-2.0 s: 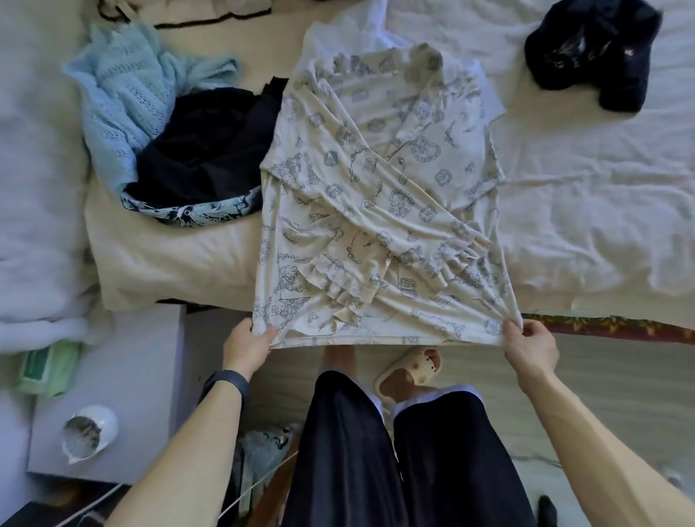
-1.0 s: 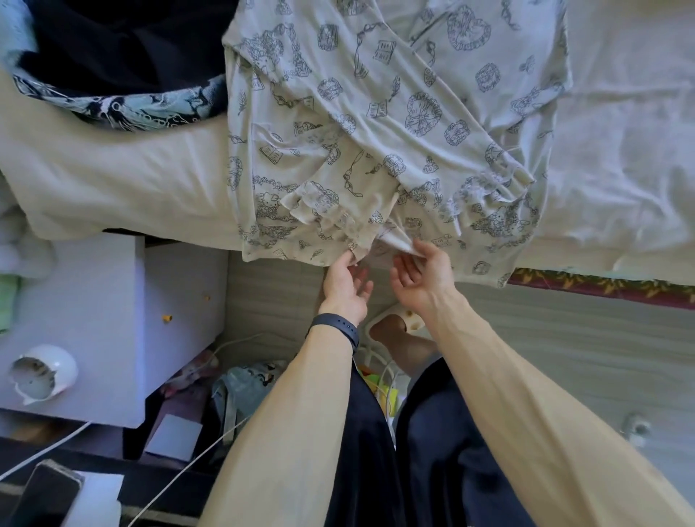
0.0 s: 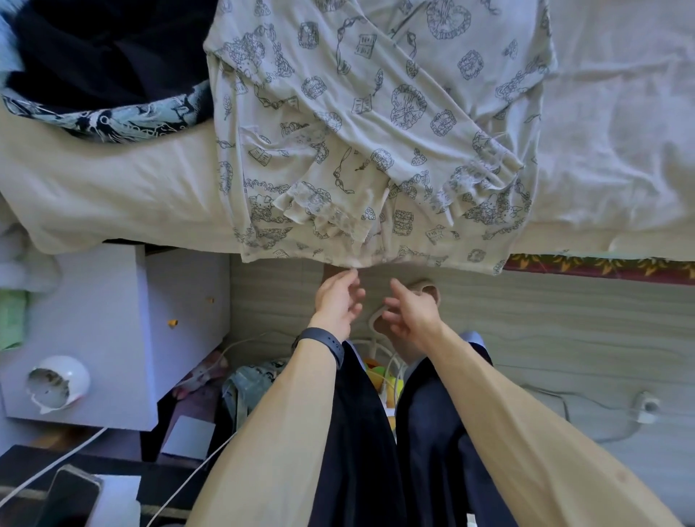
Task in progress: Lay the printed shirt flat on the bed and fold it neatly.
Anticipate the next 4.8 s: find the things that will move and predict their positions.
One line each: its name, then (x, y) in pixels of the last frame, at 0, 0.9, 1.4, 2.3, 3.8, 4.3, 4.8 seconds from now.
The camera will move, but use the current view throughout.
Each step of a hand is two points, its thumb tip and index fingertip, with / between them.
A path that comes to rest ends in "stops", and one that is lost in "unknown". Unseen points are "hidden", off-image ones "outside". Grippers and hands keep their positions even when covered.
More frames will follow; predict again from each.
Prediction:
cream printed shirt: (380, 103) (385, 108) (416, 169) (382, 68) (390, 43) (389, 33) (387, 29)
left hand: (356, 271)/(356, 275) (241, 262)/(241, 279) (211, 329)/(215, 338) outside outside/(193, 2) outside outside
right hand: (389, 280)/(391, 293) (515, 274)/(510, 277) (601, 335)/(588, 338) (511, 15)/(515, 7) (538, 1)/(561, 1) outside outside

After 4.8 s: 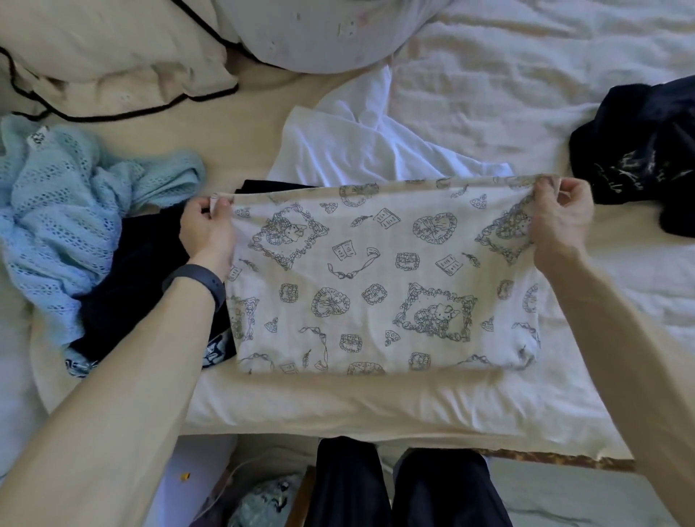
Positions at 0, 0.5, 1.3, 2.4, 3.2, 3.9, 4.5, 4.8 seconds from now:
cream printed shirt: (386, 277) (377, 278) (384, 290) outside (573, 358) (599, 362) (591, 354) (588, 353)
left hand: (218, 198)/(217, 202) (372, 302)/(367, 265) (286, 355)/(282, 355) (638, 462)/(604, 446) (430, 399)/(406, 397) (517, 255)/(502, 252) (550, 246)/(526, 254) (550, 238)/(522, 244)
right hand: (545, 176)/(546, 183) (396, 278)/(401, 241) (487, 348)/(494, 337) outside outside outside (670, 256)/(670, 276) (667, 250)/(663, 260)

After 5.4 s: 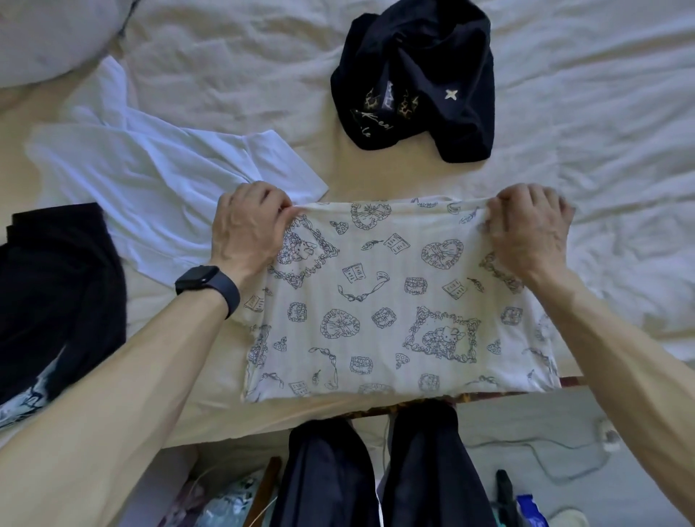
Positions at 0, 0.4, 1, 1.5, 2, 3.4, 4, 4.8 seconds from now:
cream printed shirt: (400, 298) (396, 302) (394, 305) (388, 307) (362, 305) (386, 297) (401, 300) (431, 317)
left hand: (295, 206)/(281, 209) (239, 226)/(213, 213) (240, 246)/(232, 256) (215, 283)/(203, 295) (252, 386)/(255, 389) (337, 275)/(321, 236) (549, 392)/(531, 325) (506, 354)/(502, 351)
right hand: (497, 199)/(503, 202) (499, 217)/(521, 204) (395, 290)/(425, 247) (362, 317)/(384, 280) (231, 319)/(243, 339) (433, 263)/(446, 221) (553, 282)/(555, 285) (585, 272)/(580, 285)

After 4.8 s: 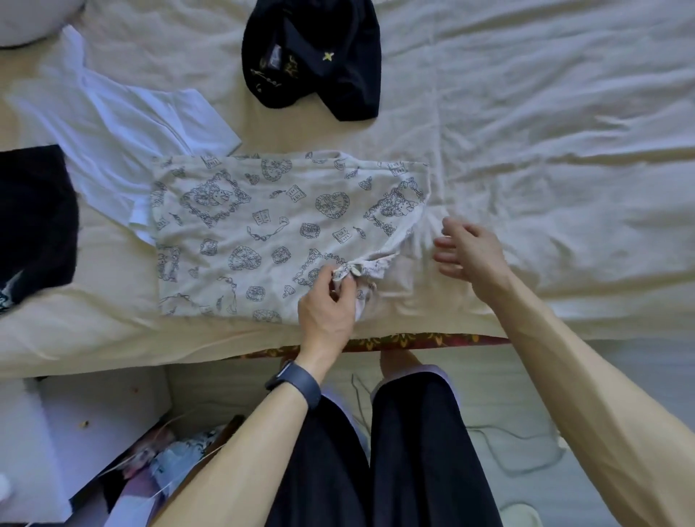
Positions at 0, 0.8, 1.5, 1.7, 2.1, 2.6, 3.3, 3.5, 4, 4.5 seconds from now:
cream printed shirt: (280, 237) (230, 235) (190, 250) (189, 246) (210, 234) (234, 265) (283, 147) (321, 228) (330, 223) (327, 228)
left hand: (347, 276)/(350, 277) (247, 284)/(251, 289) (163, 303)/(167, 300) (166, 305)/(165, 302) (172, 285)/(172, 290) (189, 317)/(189, 306) (184, 184)/(174, 170) (270, 279)/(262, 270) (296, 305)/(300, 285) (302, 304)/(300, 295)
right hand: (443, 219)/(444, 233) (341, 168)/(339, 171) (145, 173)/(149, 191) (121, 208)/(127, 197) (225, 270)/(268, 272) (286, 310)/(292, 307) (397, 192)/(393, 189) (373, 277)/(385, 267) (381, 306)/(378, 286) (378, 301)/(381, 286)

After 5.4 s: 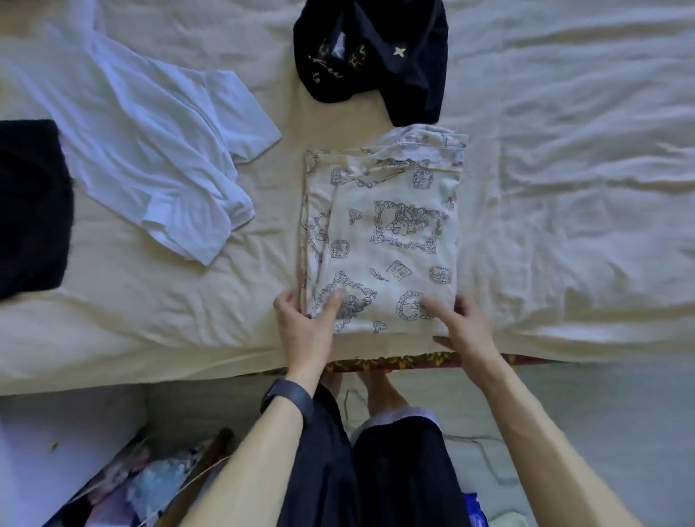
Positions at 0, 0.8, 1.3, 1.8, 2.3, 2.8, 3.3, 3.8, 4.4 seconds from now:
cream printed shirt: (382, 234) (392, 324) (386, 260) (383, 249) (385, 252) (403, 244) hidden hidden hidden
left hand: (341, 293)/(305, 291) (316, 388)/(303, 354) (316, 240)/(311, 256) (316, 225)/(311, 243) (332, 245)/(323, 244) (338, 225)/(331, 212) unknown
right hand: (421, 298)/(428, 296) (453, 387)/(456, 393) (454, 241)/(463, 246) (444, 199)/(449, 220) (439, 227)/(445, 235) (470, 233)/(474, 217) unknown

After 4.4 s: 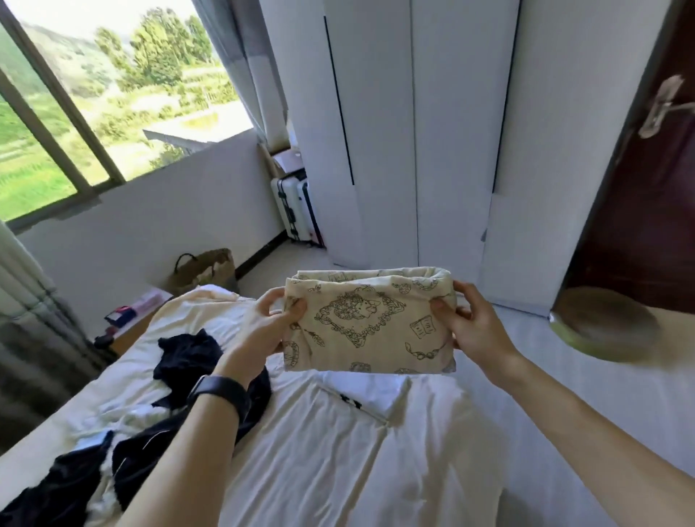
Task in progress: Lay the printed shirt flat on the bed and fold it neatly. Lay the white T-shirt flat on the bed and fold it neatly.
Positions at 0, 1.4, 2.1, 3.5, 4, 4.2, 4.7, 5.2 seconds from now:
cream printed shirt: (369, 322) (365, 353) (361, 359) (323, 510) hidden hidden hidden hidden
left hand: (306, 304)/(303, 295) (343, 346)/(336, 342) (362, 374)/(363, 361) outside unknown
right hand: (430, 297)/(434, 282) (389, 376)/(404, 378) (368, 383)/(372, 368) outside unknown

